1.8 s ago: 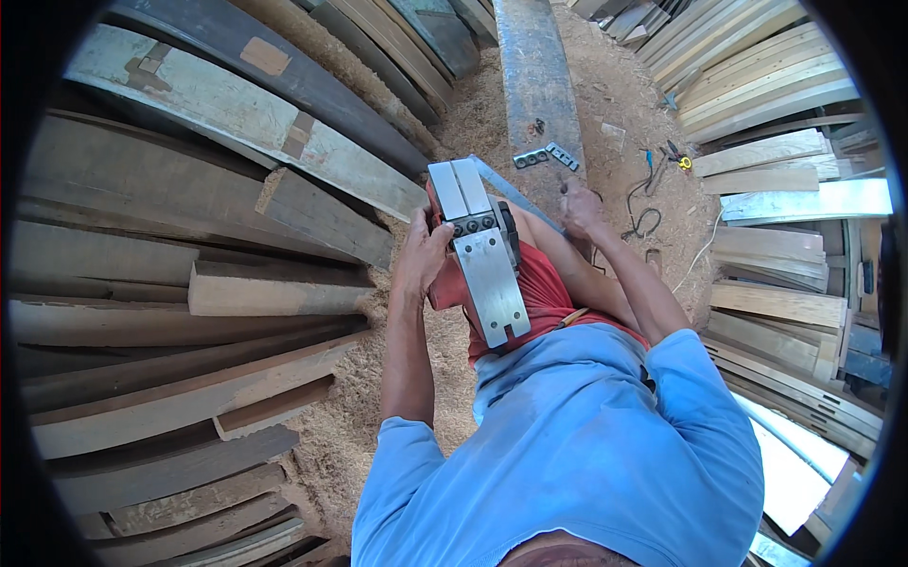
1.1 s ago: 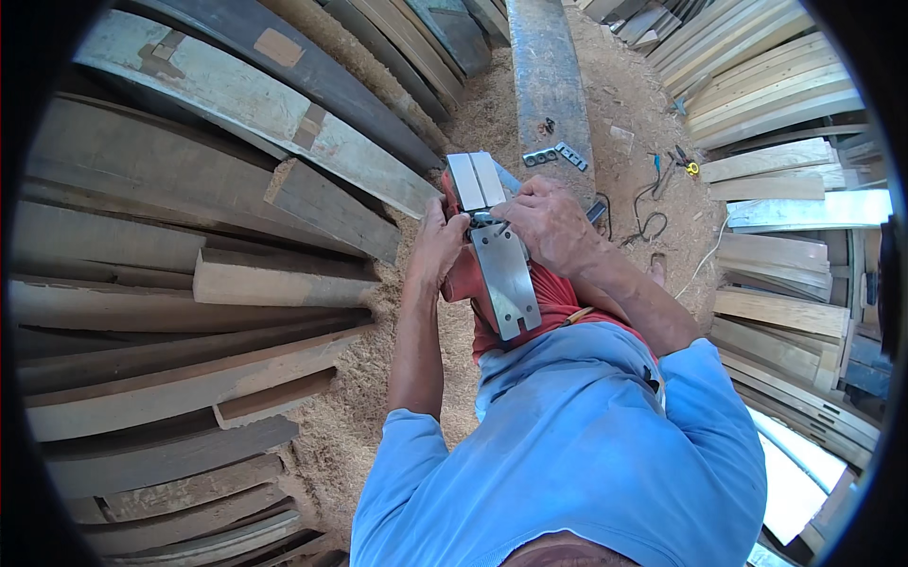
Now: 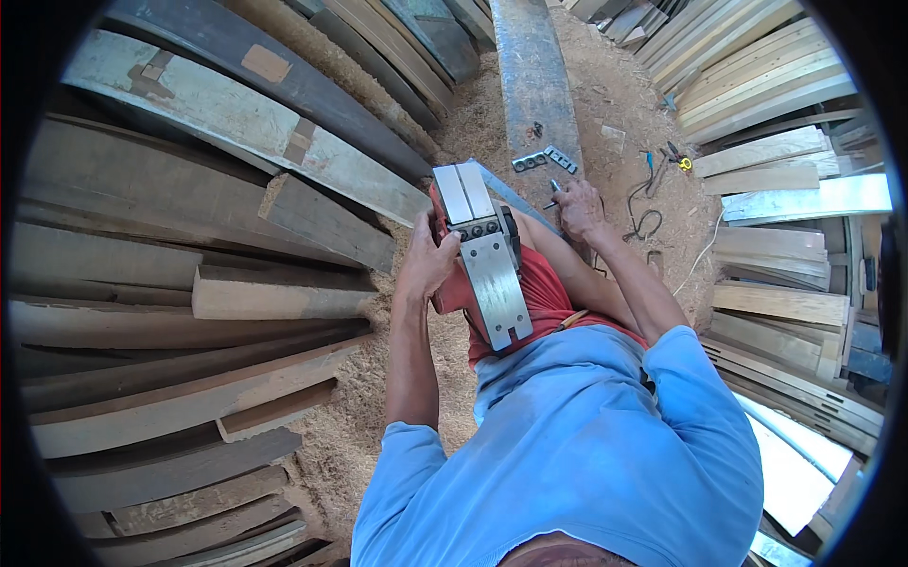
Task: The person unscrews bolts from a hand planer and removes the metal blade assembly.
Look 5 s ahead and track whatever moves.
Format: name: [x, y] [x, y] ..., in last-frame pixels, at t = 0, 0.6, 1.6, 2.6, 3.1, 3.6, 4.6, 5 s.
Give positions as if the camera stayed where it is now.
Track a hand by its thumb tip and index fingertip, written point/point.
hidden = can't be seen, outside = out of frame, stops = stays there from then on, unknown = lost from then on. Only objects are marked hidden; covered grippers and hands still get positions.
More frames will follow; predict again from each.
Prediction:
steel try square with black handle: [526, 207] [526, 207] [544, 193] [482, 300] [482, 293] [483, 290] [516, 273] [514, 273]
left hand: [452, 235]/[440, 210] [423, 233]/[418, 211] [434, 240]/[445, 226] stops
right hand: [562, 207]/[555, 202] [576, 210]/[584, 189] [598, 214]/[597, 213] [547, 328]/[552, 320] [541, 331]/[546, 323] [541, 331]/[546, 322] [571, 312]/[575, 308] [570, 313]/[575, 309]

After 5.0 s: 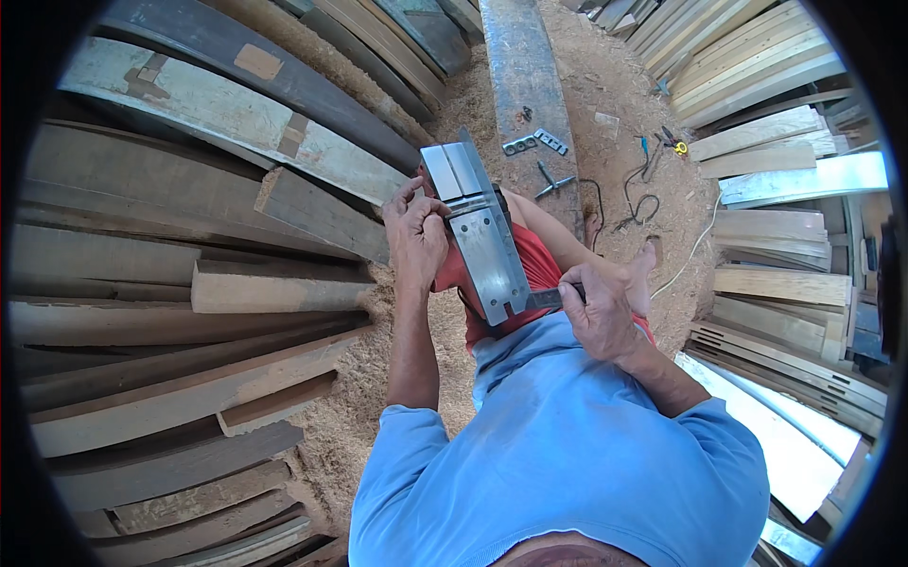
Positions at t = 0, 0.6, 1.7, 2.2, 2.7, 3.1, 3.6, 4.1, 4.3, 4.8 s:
T-handle socket wrench: [553, 186] [553, 186] [561, 177] [530, 201] [510, 200] [497, 202] [517, 186] [490, 211] [482, 209] [472, 210]
steel try square with black handle: [504, 244] [525, 166] [507, 175] stops
left hand: [430, 219]/[444, 208] [437, 213]/[417, 193] [444, 211]/[427, 190] [451, 210]/[426, 188] [451, 215]/[428, 187] [452, 212]/[428, 188] [440, 213]/[426, 193] [432, 212]/[425, 192] [435, 215]/[430, 197] [435, 217]/[432, 200]
right hand: [565, 287]/[569, 283] [578, 186]/[579, 182] [560, 180]/[560, 172] [540, 208]/[539, 206] [515, 204]/[520, 204] [510, 212]/[513, 207] [528, 200]/[517, 178] [503, 219]/[494, 202] [493, 216]/[490, 208] [483, 222]/[486, 210]

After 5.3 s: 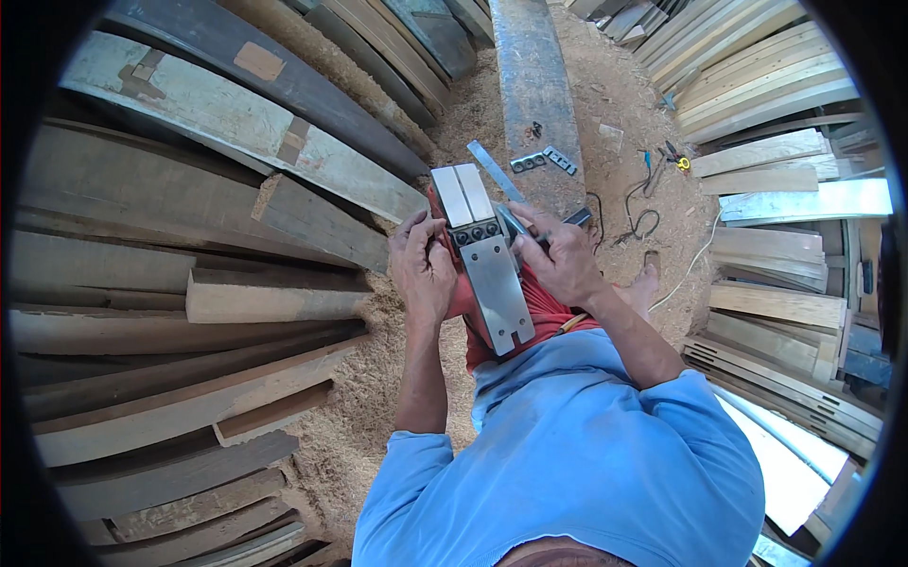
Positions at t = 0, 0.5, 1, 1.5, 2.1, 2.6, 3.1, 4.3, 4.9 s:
T-handle socket wrench: [519, 227] [511, 228] [509, 228] [506, 229] [486, 233] [497, 240] [482, 229] [484, 236] [518, 222]
left hand: [435, 247]/[441, 224] [447, 252]/[456, 236] [450, 251]/[457, 238] [437, 249]/[439, 225] [435, 248]/[444, 231] stops
right hand: [524, 237]/[511, 209] [519, 240]/[508, 206] [518, 242]/[507, 211] [515, 245]/[503, 213] [501, 254]/[485, 218] [504, 252]/[482, 215] [501, 262]/[467, 234] [503, 255]/[481, 217] [526, 236]/[516, 204]

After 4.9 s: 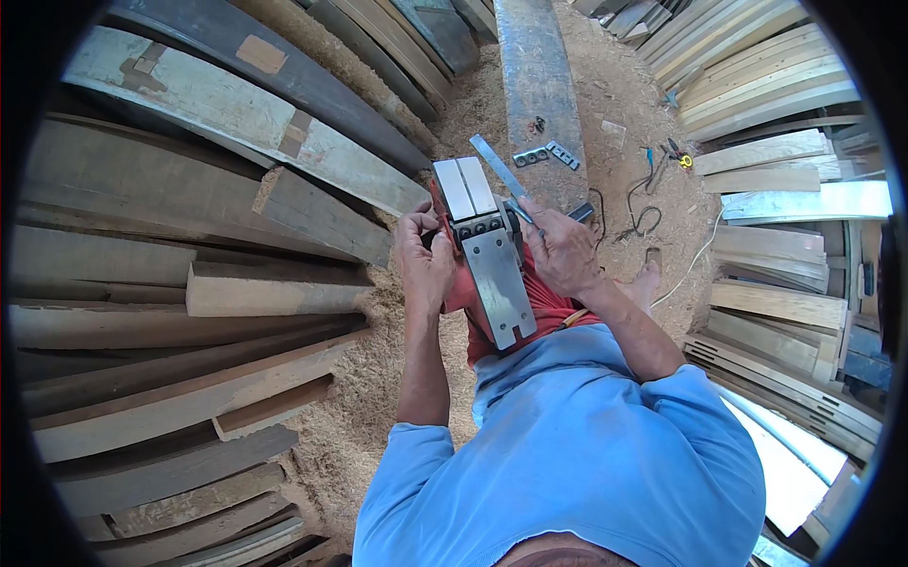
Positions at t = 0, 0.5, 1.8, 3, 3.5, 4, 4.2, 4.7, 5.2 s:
T-handle socket wrench: [524, 215] [517, 218] [493, 223] [484, 225] [514, 213] [517, 217] [512, 222] [525, 218] [558, 206]
left hand: [439, 236]/[442, 224] [436, 240]/[445, 226] [438, 238]/[445, 222] [439, 238]/[446, 222] [440, 235]/[441, 217] [451, 225]/[428, 204] stops
right hand: [531, 229]/[522, 198] [526, 233]/[513, 201] [511, 244]/[492, 208] [500, 245]/[479, 212] [527, 227]/[513, 196] [528, 231]/[513, 201] [525, 234]/[508, 204] [535, 226]/[521, 203] [564, 212]/[556, 197]

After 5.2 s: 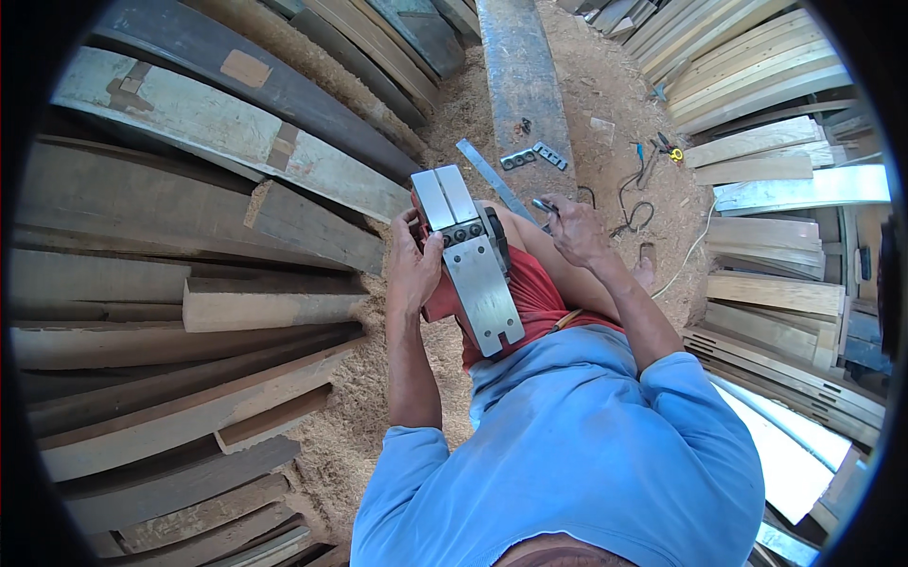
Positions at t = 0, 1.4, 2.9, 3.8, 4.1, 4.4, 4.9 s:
steel try square with black handle: [506, 196] [506, 196] [510, 200] [487, 191] stops
right hand: [553, 213]/[544, 199] [566, 222]/[572, 200] [567, 212]/[568, 202] [482, 223]/[485, 218] [480, 222]/[481, 217] [481, 223]/[480, 217] [502, 208]/[506, 202]

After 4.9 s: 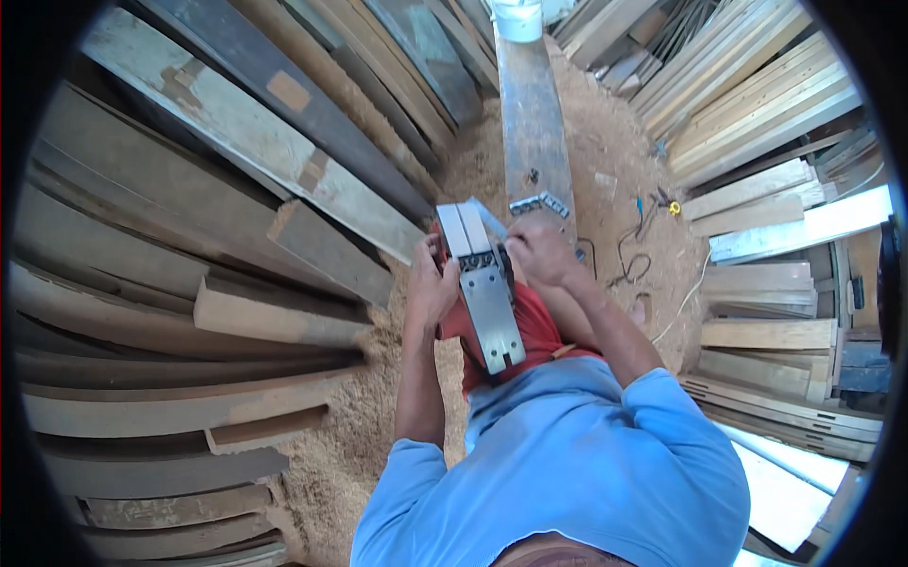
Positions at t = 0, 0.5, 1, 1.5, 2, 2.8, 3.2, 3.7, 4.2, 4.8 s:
steel try square with black handle: [497, 227] [497, 227] [495, 213] [553, 203] [577, 254] [520, 238] [525, 240] [537, 242] [542, 243] [545, 244]
right hand: [510, 245]/[513, 241] [515, 247]/[521, 236] [506, 240]/[507, 226] [549, 210]/[552, 179] [575, 298]/[554, 263] [558, 299]/[545, 268] [557, 299]/[545, 270] [557, 299]/[545, 269] [559, 302]/[546, 271] [572, 302]/[556, 270]

